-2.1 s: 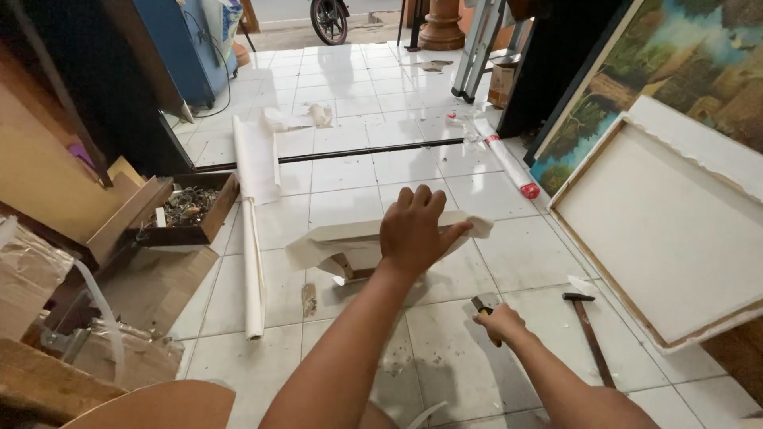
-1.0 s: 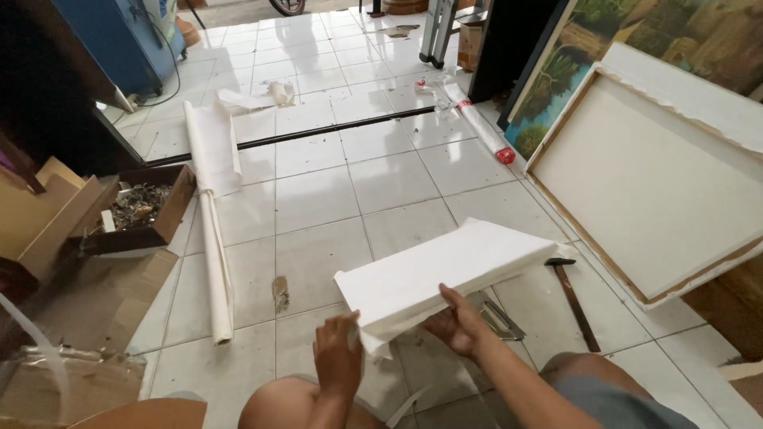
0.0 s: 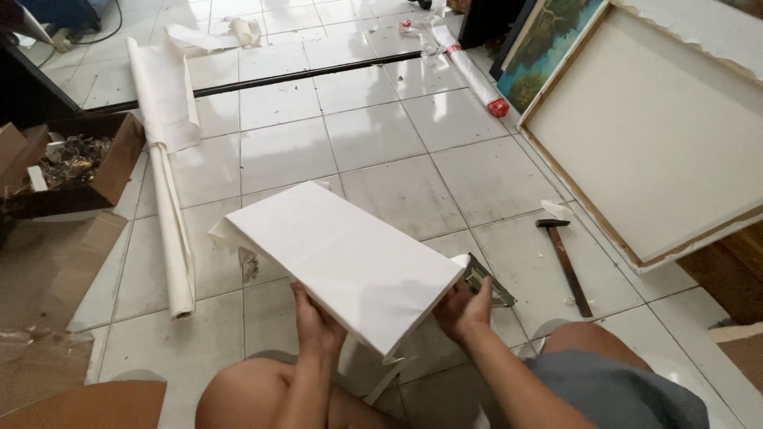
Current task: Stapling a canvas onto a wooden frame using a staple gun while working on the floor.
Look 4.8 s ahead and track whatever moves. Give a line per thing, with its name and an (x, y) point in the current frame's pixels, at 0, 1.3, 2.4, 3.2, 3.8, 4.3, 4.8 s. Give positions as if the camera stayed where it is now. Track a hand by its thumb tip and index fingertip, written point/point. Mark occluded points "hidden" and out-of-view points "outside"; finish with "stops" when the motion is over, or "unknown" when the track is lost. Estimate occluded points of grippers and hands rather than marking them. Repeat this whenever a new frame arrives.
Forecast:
small white canvas on wooden frame: (343, 262) (401, 166) (350, 170) (345, 163) (345, 174) (352, 174) (463, 220)
left hand: (293, 279)/(319, 264) (335, 178)/(319, 133) (308, 114)/(284, 105) (285, 101)/(286, 74) (292, 108)/(292, 82) (320, 120)/(323, 104) (444, 249)/(451, 245)
right hand: (480, 274)/(442, 269) (478, 118)/(502, 95) (313, 110)/(304, 88) (298, 84)/(288, 78) (301, 101)/(297, 93) (344, 115)/(321, 75) (495, 185)/(491, 178)

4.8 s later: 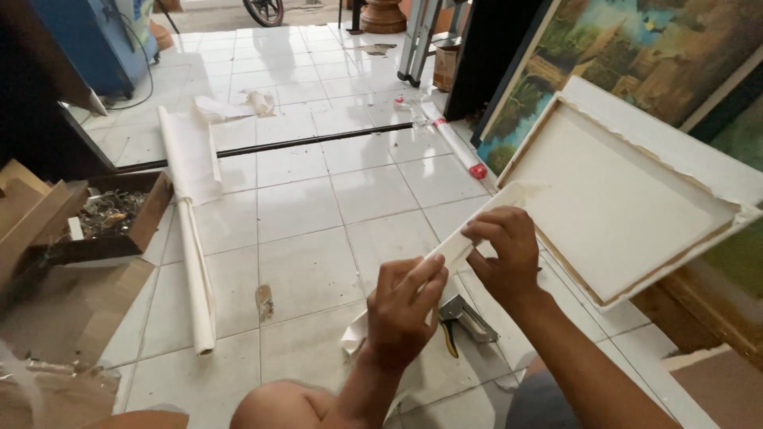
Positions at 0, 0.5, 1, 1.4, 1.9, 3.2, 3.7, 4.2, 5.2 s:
small white canvas on wooden frame: (451, 256) (473, 321) (404, 244) (379, 220) (378, 212) (385, 212) (385, 220) (386, 211) (373, 226)
metal staple gun: (465, 322) (465, 322) (465, 322) (449, 312) (436, 305) (388, 152) (450, 274) (466, 303) (466, 303)
left hand: (439, 274)/(444, 271) (501, 375)/(502, 388) (382, 227)/(390, 223) (333, 188)/(343, 188) (334, 186)/(344, 181) (349, 194)/(360, 184) (345, 190)/(358, 185) (351, 192)/(357, 181) (344, 205)/(337, 183)
right hand: (471, 234)/(467, 230) (523, 329)/(535, 332) (410, 244)/(402, 217) (432, 319)/(456, 311) (427, 299)/(432, 304) (383, 194)/(375, 222) (428, 293)/(438, 298) (425, 273)/(434, 256) (352, 188)/(344, 186)

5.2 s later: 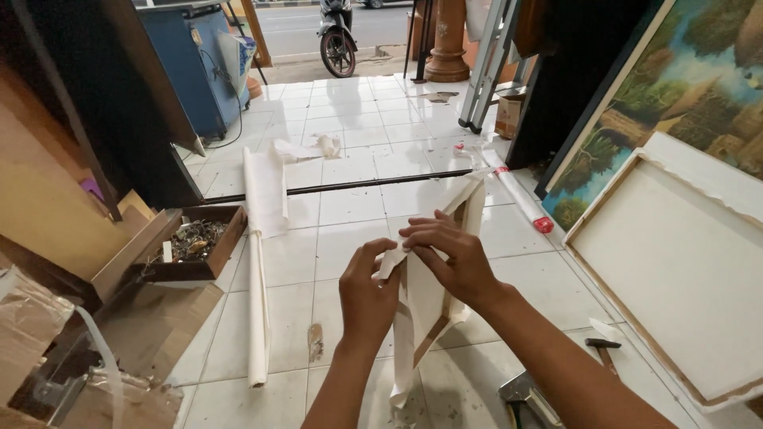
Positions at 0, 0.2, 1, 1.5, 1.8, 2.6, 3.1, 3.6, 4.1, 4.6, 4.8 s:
small white canvas on wooden frame: (427, 292) (425, 306) (420, 302) (434, 276) (439, 270) (445, 288) (442, 276) (447, 279) (448, 279) (432, 278) (419, 291)
metal staple gun: (522, 398) (522, 398) (522, 398) (522, 398) (522, 398) (528, 397) (480, 293) (443, 284) (446, 284) (455, 293) (484, 317)
left hand: (399, 267)/(395, 246) (400, 262)/(390, 242) (402, 265)/(398, 240) (408, 269)/(408, 246) (427, 261)/(413, 246) (408, 256)/(408, 247) (408, 257)/(410, 246) (407, 255)/(410, 244) (406, 257)/(414, 247) (413, 256)/(395, 248) (371, 247)/(359, 235)
right hand: (409, 252)/(401, 249) (399, 268)/(392, 249) (404, 247)/(401, 243) (412, 274)/(403, 260) (423, 293)/(421, 255) (495, 416)/(528, 392) (479, 320)/(482, 315) (434, 282)/(431, 293) (430, 280)/(435, 310) (452, 288)/(452, 312) (468, 332)/(476, 330)

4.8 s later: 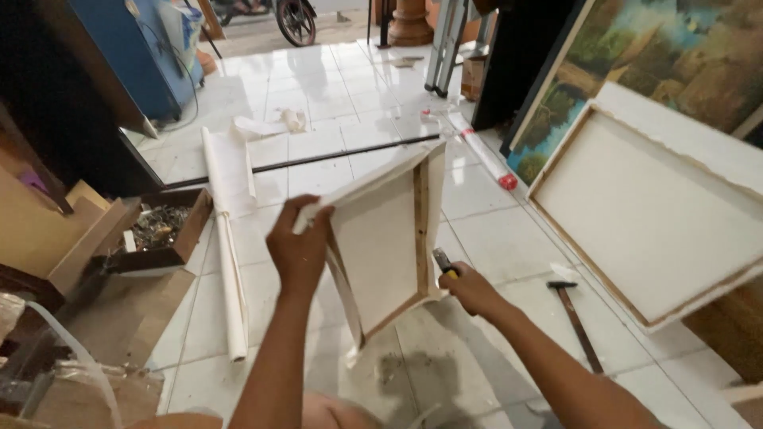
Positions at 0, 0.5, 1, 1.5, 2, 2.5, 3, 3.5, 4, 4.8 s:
small white canvas on wooden frame: (381, 250) (381, 247) (364, 271) (369, 267) (361, 269) (361, 263) (363, 265) (366, 256) stops
metal staple gun: (447, 269) (500, 340) (492, 337) stops
left hand: (331, 211)/(318, 201) (322, 213)/(314, 202) (286, 217)/(282, 198) (398, 204)/(391, 185) (394, 196)/(390, 186) (400, 183)/(391, 177) (394, 201)/(390, 191) (401, 194)/(400, 196) (401, 202)/(399, 210) (406, 206)/(398, 196)
right hand: (435, 286)/(443, 284) (478, 356)/(498, 337) (434, 244)/(453, 201) (423, 192)/(409, 181) (425, 191)/(424, 191) (422, 195)/(420, 187) (415, 194)/(412, 186) (429, 200)/(414, 196) (426, 205)/(418, 210) (412, 199)/(438, 173)

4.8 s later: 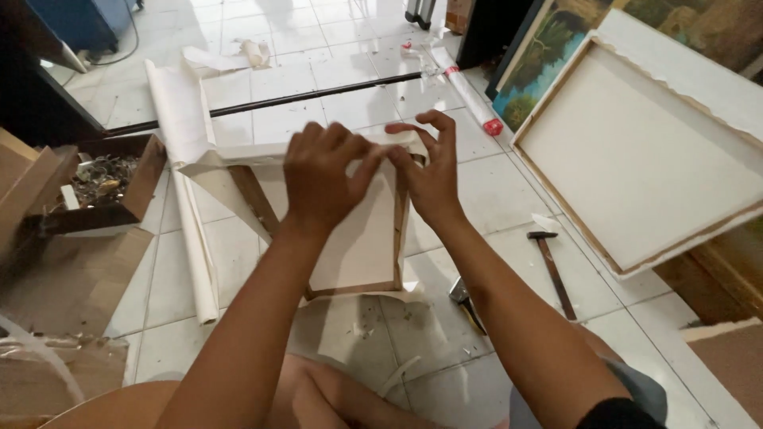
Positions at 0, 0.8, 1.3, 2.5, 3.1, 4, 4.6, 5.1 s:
small white canvas on wooden frame: (340, 220) (345, 215) (339, 226) (337, 228) (345, 224) (387, 201) (389, 259) (359, 266)
metal staple gun: (464, 300) (474, 291) (470, 223) (447, 206) (499, 292) (490, 302) stops
left hand: (383, 158)/(373, 145) (378, 124)/(347, 124) (382, 135)/(349, 131) (379, 134)/(361, 132) (391, 152)/(368, 141) (306, 205)/(289, 184) (288, 277)/(284, 262) (243, 285)/(236, 272)
right hand: (390, 149)/(422, 116) (445, 309)/(476, 286) (457, 231)/(455, 229) (442, 197)/(436, 222) (477, 306)/(496, 288) (438, 186)/(416, 154) (415, 238)/(398, 206) (443, 240)/(421, 204)

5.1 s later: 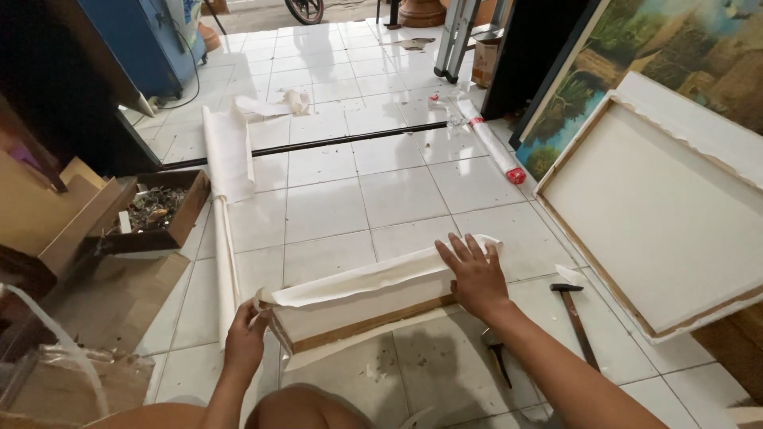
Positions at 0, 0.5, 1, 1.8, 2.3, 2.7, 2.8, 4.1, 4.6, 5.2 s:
small white canvas on wooden frame: (376, 300) (385, 296) (376, 332) (374, 305) (373, 310) stops
metal staple gun: (496, 352) (496, 352) (496, 352) (496, 352) (496, 352) (496, 352) (496, 352) (517, 288) (430, 307) (429, 322)
left hand: (267, 310)/(262, 297) (402, 276)/(386, 249) (412, 361)/(399, 340) (399, 296)/(401, 282) (405, 298)/(401, 302) (418, 293)/(404, 275) (417, 284)/(403, 270) (413, 280)/(394, 273) (414, 284)/(393, 275) (397, 293)/(396, 272)
right hand: (460, 282)/(439, 245) (448, 304)/(449, 258) (464, 347)/(456, 332) (435, 279)/(433, 278) (443, 286)/(441, 291) (442, 291)/(440, 292) (441, 292)/(441, 292) (495, 307)/(503, 285) (420, 309)/(424, 314) (425, 316)/(431, 336)

